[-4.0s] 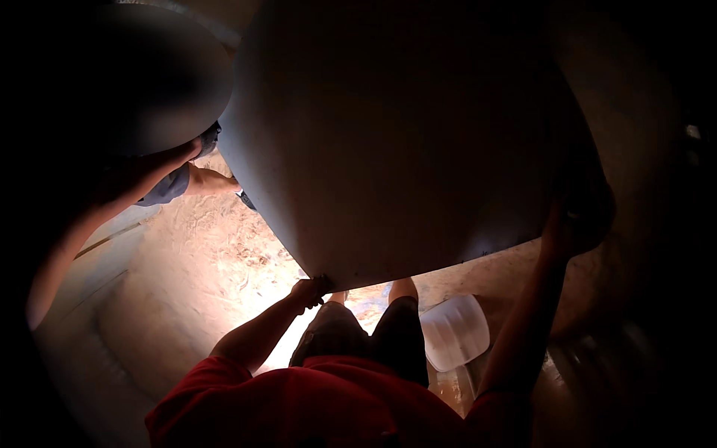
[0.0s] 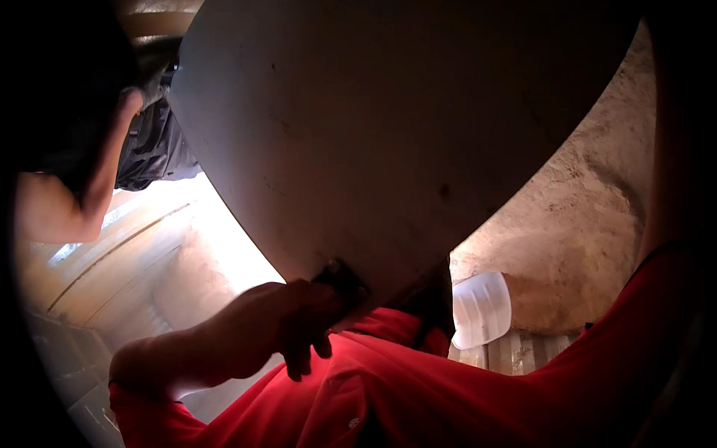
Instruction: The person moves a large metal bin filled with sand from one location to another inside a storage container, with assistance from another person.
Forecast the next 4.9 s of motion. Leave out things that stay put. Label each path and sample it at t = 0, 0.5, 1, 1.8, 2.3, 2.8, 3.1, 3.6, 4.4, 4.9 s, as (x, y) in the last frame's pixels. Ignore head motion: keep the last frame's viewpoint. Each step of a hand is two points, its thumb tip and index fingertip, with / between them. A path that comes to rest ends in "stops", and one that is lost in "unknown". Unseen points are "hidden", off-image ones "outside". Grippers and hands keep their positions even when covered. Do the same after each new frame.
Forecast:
large gray metal bin: (381, 129) (349, 109) (374, 105) (287, 92) (361, 135) (384, 132) (359, 136) (325, 133) (301, 123) (293, 171)
left hand: (319, 288)/(330, 321) (267, 246)/(275, 280) (296, 251)/(305, 276) (332, 250)/(334, 269) (375, 252)/(377, 264) (397, 235)/(397, 245) (391, 243)/(395, 255) (372, 241)/(376, 247) (329, 215)/(340, 234) (352, 291)/(360, 301)

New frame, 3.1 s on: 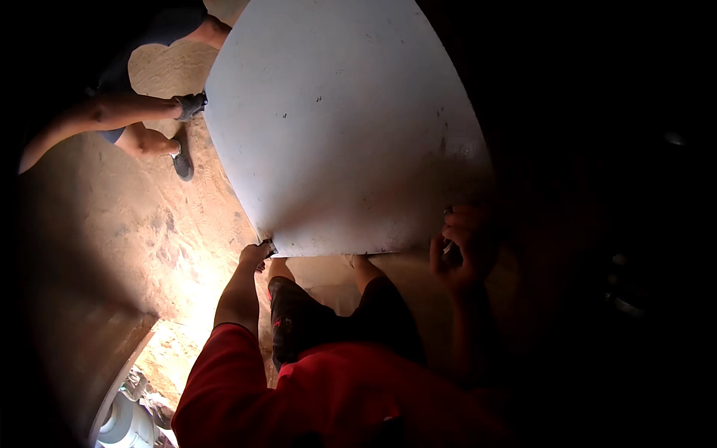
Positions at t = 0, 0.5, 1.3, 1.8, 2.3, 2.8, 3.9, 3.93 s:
large gray metal bin: (350, 134) (318, 95) (321, 61) (254, 115) (92, 299) (104, 309) (143, 323) (148, 325)
left hand: (273, 244)/(268, 256) (257, 229)/(257, 237) (261, 191)/(255, 219) (223, 286)/(224, 300) (185, 374)/(192, 380) (187, 388)/(197, 396) (162, 352)/(168, 357) (163, 351)/(168, 357)
right hand: (454, 235)/(457, 236) (436, 98)/(439, 94) (499, 28)/(504, 22) (502, 105)/(514, 100) (392, 152)/(405, 132) (297, 144)/(292, 124) (202, 145)/(190, 142) (203, 146)/(191, 143)

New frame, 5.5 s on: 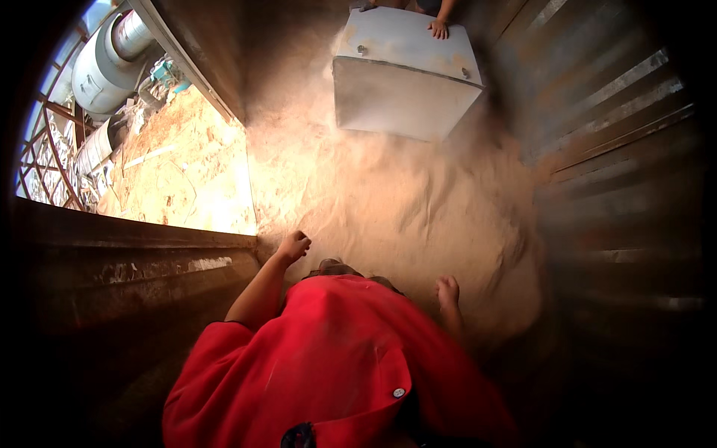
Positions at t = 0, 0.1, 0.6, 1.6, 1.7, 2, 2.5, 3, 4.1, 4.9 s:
left hand: (306, 241)/(305, 243) (296, 255)/(295, 258) (287, 257)/(285, 259) (304, 242)/(302, 243) (305, 241)/(303, 242) (304, 247)/(302, 248) (296, 252)/(294, 253) (288, 256)/(287, 258) (301, 243)/(299, 247) (315, 245)/(315, 250)
right hand: (438, 280)/(438, 277) (429, 293)/(428, 290) (428, 292)/(428, 290) (420, 288)/(419, 288) (419, 286)/(418, 287) (418, 294)/(420, 295) (411, 291)/(417, 293) (412, 288)/(411, 287) (428, 272)/(428, 270) (446, 263)/(445, 261)

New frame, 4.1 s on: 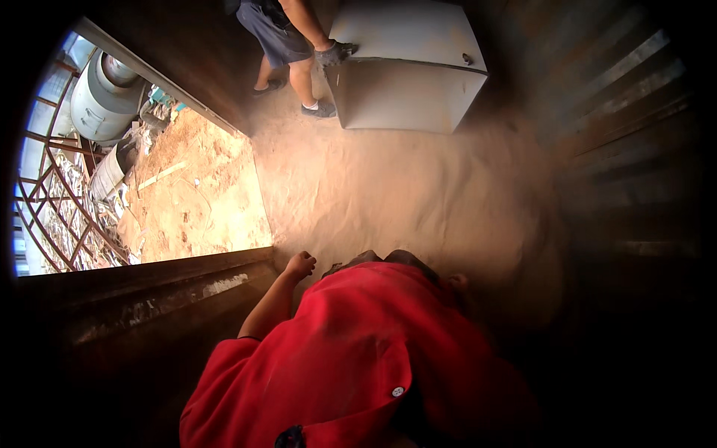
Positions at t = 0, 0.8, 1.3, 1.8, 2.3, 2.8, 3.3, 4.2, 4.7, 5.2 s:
shovel with white scoop: hidden hidden hidden (339, 325) (339, 325) (339, 325) (339, 325) (339, 325) (346, 339) (388, 301)
left hand: (314, 259)/(313, 261) (327, 262)/(328, 265) (301, 229)/(303, 232) (301, 271)/(304, 273) (304, 246)/(307, 247) (282, 204)/(286, 207) (349, 252)/(353, 253) (425, 236)/(424, 232) (423, 205)/(420, 200) (475, 114)/(470, 112)
right hand: (446, 278)/(447, 276) (466, 268)/(465, 266) (446, 191)/(443, 189) (381, 139)/(380, 138) (334, 116)/(332, 116) (396, 108)/(398, 110) (295, 97)/(294, 99) (231, 325)/(232, 333) outside (314, 397)/(320, 406)

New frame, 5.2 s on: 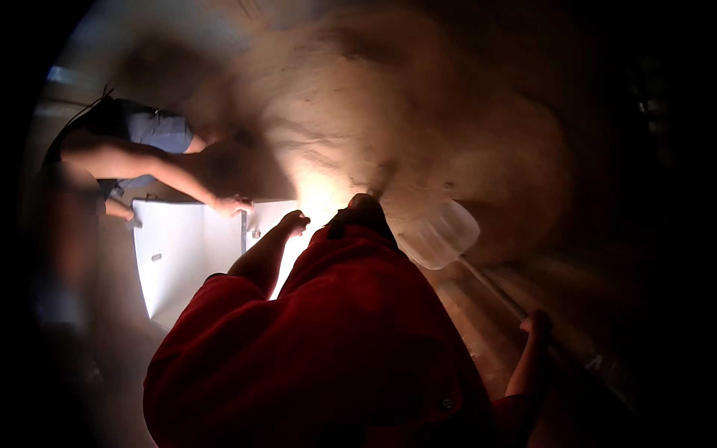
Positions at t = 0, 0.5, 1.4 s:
shovel with white scoop: (448, 244) (463, 241) hidden
left hand: (309, 221)/(306, 223) (350, 137)/(347, 140) (315, 119)/(316, 126)
right hand: (526, 329)/(532, 323) (520, 341)/(527, 339) (579, 18)/(572, 15)

